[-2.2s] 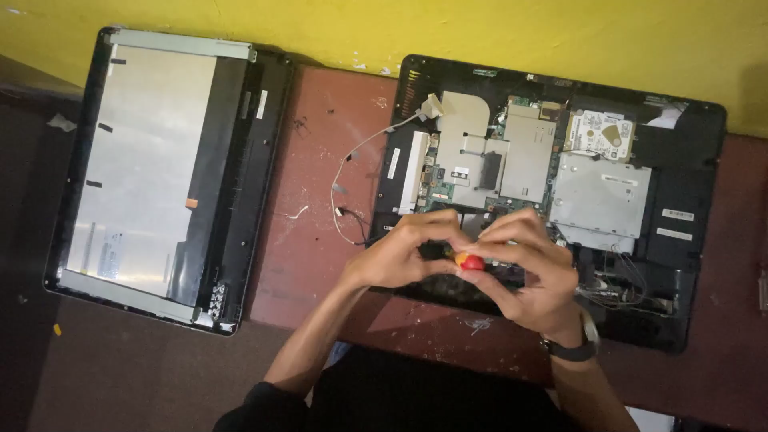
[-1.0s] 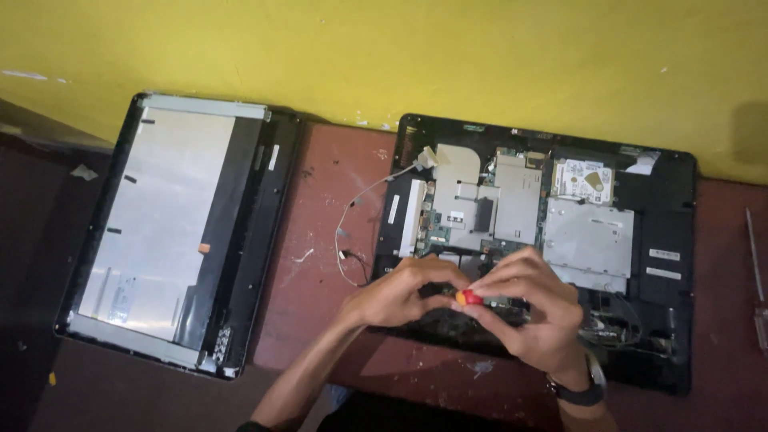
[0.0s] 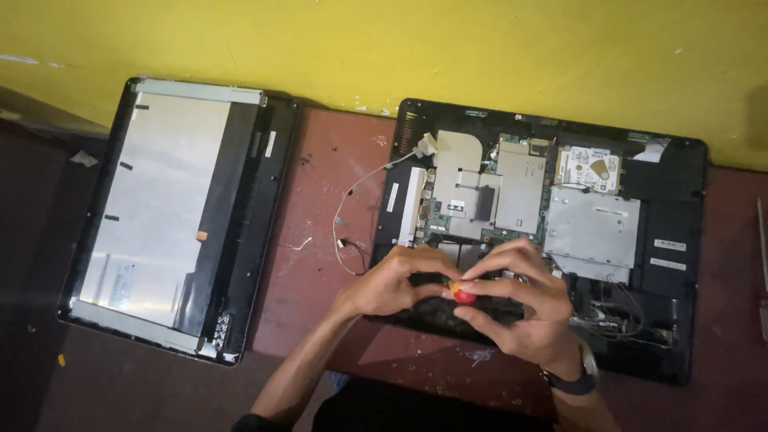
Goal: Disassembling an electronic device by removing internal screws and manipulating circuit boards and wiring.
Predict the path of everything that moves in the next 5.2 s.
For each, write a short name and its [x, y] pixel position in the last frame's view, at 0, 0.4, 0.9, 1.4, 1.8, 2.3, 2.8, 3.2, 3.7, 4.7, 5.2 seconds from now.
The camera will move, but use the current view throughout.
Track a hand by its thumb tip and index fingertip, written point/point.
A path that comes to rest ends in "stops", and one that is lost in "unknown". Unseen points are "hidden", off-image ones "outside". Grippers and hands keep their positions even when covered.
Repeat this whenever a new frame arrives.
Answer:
left hand: [454, 299]/[467, 282] [455, 296]/[475, 280] [459, 300]/[470, 282] [457, 298]/[470, 279] [455, 298]/[469, 283] [455, 296]/[473, 275] [454, 305]/[473, 263] [456, 303]/[469, 285] [453, 296]/[464, 277] [453, 291]/[467, 277] [454, 299]/[464, 282]
right hand: [456, 312]/[462, 288] [465, 303]/[466, 289] [460, 305]/[475, 284] [458, 305]/[464, 280] [461, 300]/[465, 284] [459, 298]/[467, 272] [456, 301]/[461, 281] [452, 307]/[459, 287] [449, 310]/[459, 280] [456, 297]/[462, 273] [460, 299]/[462, 285]

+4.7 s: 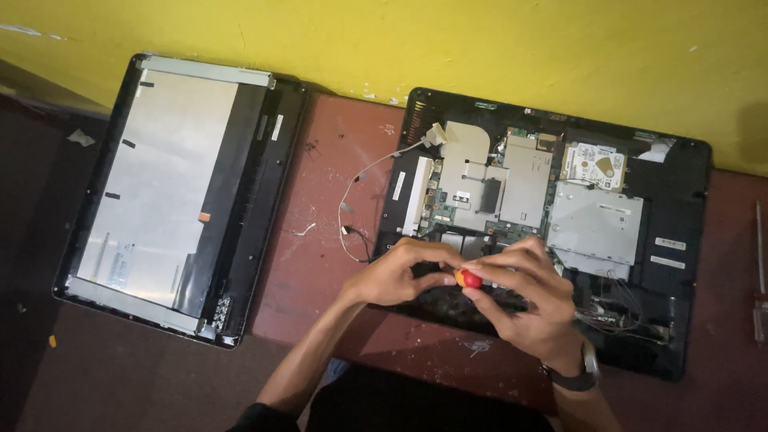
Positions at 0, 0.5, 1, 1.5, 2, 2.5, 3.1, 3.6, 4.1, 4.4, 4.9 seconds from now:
right hand: [463, 292]/[471, 267] [468, 293]/[470, 279] [469, 294]/[477, 277] [461, 301]/[472, 277] [465, 300]/[467, 276] [470, 292]/[473, 272] [465, 297]/[467, 278] [465, 297]/[464, 280] [464, 295]/[468, 272] [458, 303]/[463, 282] [457, 301]/[458, 285]

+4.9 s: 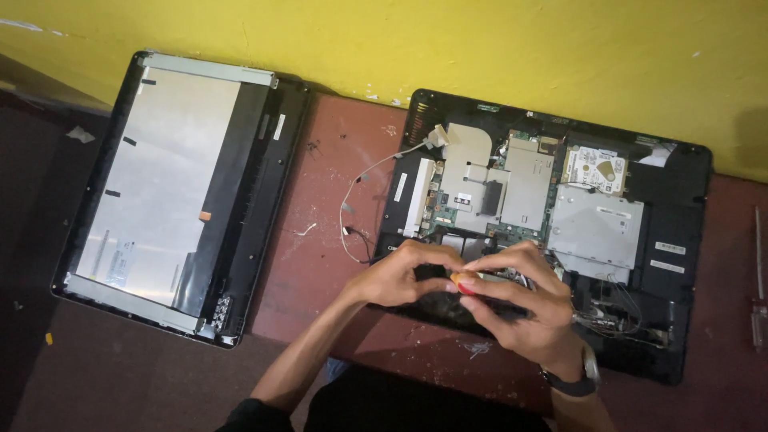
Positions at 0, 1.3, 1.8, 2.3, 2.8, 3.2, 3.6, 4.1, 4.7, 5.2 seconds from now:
left hand: [458, 292]/[473, 279] [460, 294]/[473, 276] [461, 291]/[476, 276] [461, 291]/[478, 277] [460, 287]/[473, 274] [457, 288]/[478, 274] [463, 294]/[476, 286] [466, 289]/[483, 281] [461, 286]/[482, 282] [463, 282]/[488, 276]
right hand: [461, 296]/[463, 280] [464, 294]/[469, 281] [464, 296]/[470, 281] [465, 296]/[469, 280] [467, 294]/[470, 277] [465, 295]/[473, 274] [468, 296]/[468, 294] [475, 291]/[473, 293] [473, 288]/[470, 292] [478, 285]/[475, 287]

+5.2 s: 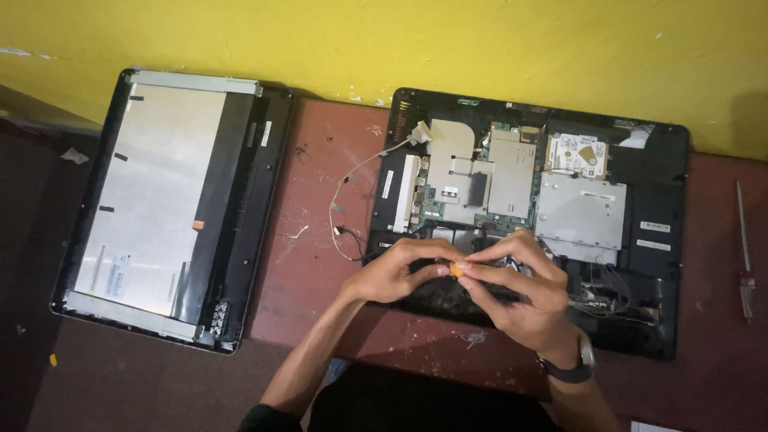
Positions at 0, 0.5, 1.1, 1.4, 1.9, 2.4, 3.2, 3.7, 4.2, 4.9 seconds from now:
left hand: [452, 271]/[475, 264] [452, 271]/[471, 262] [462, 279]/[471, 262] [456, 273]/[468, 263] [463, 308]/[464, 235] [409, 314]/[417, 250] [433, 290]/[440, 263] [430, 274]/[434, 264] stops
right hand: [464, 272]/[459, 273] [460, 270]/[456, 270] [463, 268]/[463, 259] [462, 267]/[459, 258] [453, 269]/[457, 259] [453, 273]/[460, 257] [461, 273]/[472, 261] [465, 280]/[485, 266] [465, 286]/[489, 270] [469, 282]/[481, 273]

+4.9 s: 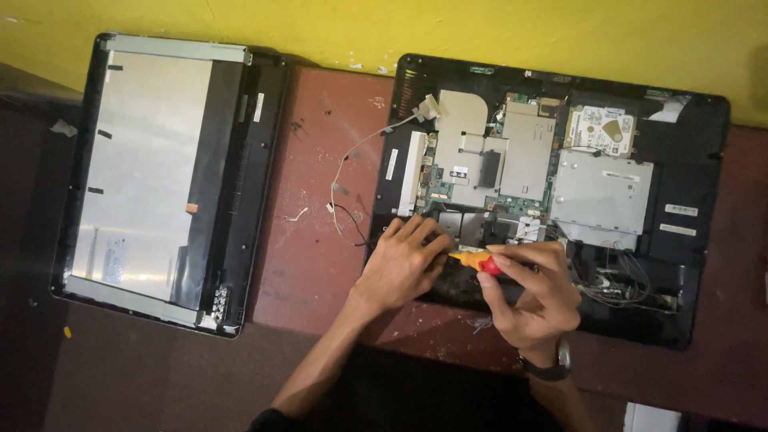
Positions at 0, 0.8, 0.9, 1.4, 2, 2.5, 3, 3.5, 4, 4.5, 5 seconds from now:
yellow screwdriver with red cap: [476, 260] [470, 262] [470, 261] [469, 261] [471, 264] [479, 261] [555, 259] [603, 272] [551, 260] [491, 250] [525, 264]
left hand: [441, 254]/[446, 246] [439, 253]/[442, 246] [438, 255]/[440, 247] [437, 256]/[439, 247] [438, 254]/[441, 246] [442, 255]/[443, 245] [441, 255]/[442, 246] [432, 263]/[447, 244] [446, 291]/[437, 265] [431, 280]/[428, 272] [446, 264]/[450, 255]
right hand: [483, 268]/[497, 259] [475, 272]/[487, 262] [476, 273]/[498, 260] [476, 271]/[491, 262] [466, 279]/[486, 266] [487, 270]/[502, 262] [587, 265]/[615, 255] [624, 245]/[626, 226] [558, 260]/[591, 249] [495, 253]/[525, 238] [543, 270]/[580, 260]

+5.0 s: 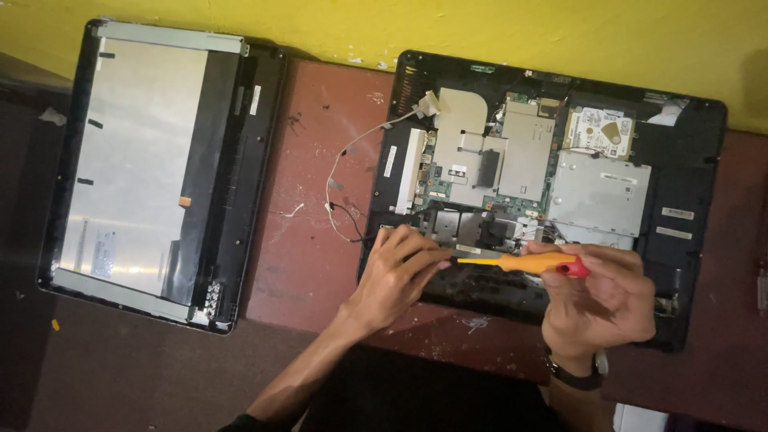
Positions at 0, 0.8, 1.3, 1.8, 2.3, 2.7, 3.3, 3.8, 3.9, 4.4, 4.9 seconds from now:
yellow screwdriver with red cap: [529, 263] [582, 258] [572, 257] [590, 270] [592, 268] [681, 293] [549, 270] [566, 272] [581, 277] [577, 308] [573, 311]
small narrow green circuit board: [476, 252] [476, 252] [476, 252] [476, 252] [476, 252] [476, 252] [476, 252] [503, 251] [509, 251] [527, 275] [509, 284]
left hand: [448, 261]/[452, 252] [303, 246]/[310, 234] [280, 213]/[289, 216] [337, 112]/[337, 102] [335, 114]/[333, 102] [321, 97]/[333, 91] [466, 260]/[471, 240] [473, 249]/[476, 248] [479, 255]/[489, 247] [502, 299]/[521, 263] [495, 269]/[503, 286]
right hand: [547, 269]/[584, 260] [611, 244]/[641, 244] [596, 244]/[619, 239] [614, 260]/[640, 256] [622, 258]/[648, 253] [721, 260]/[726, 244] [516, 272]/[514, 253] [527, 271]/[531, 243] [536, 270]/[549, 240] [531, 291]/[563, 300] [527, 292]/[529, 286]

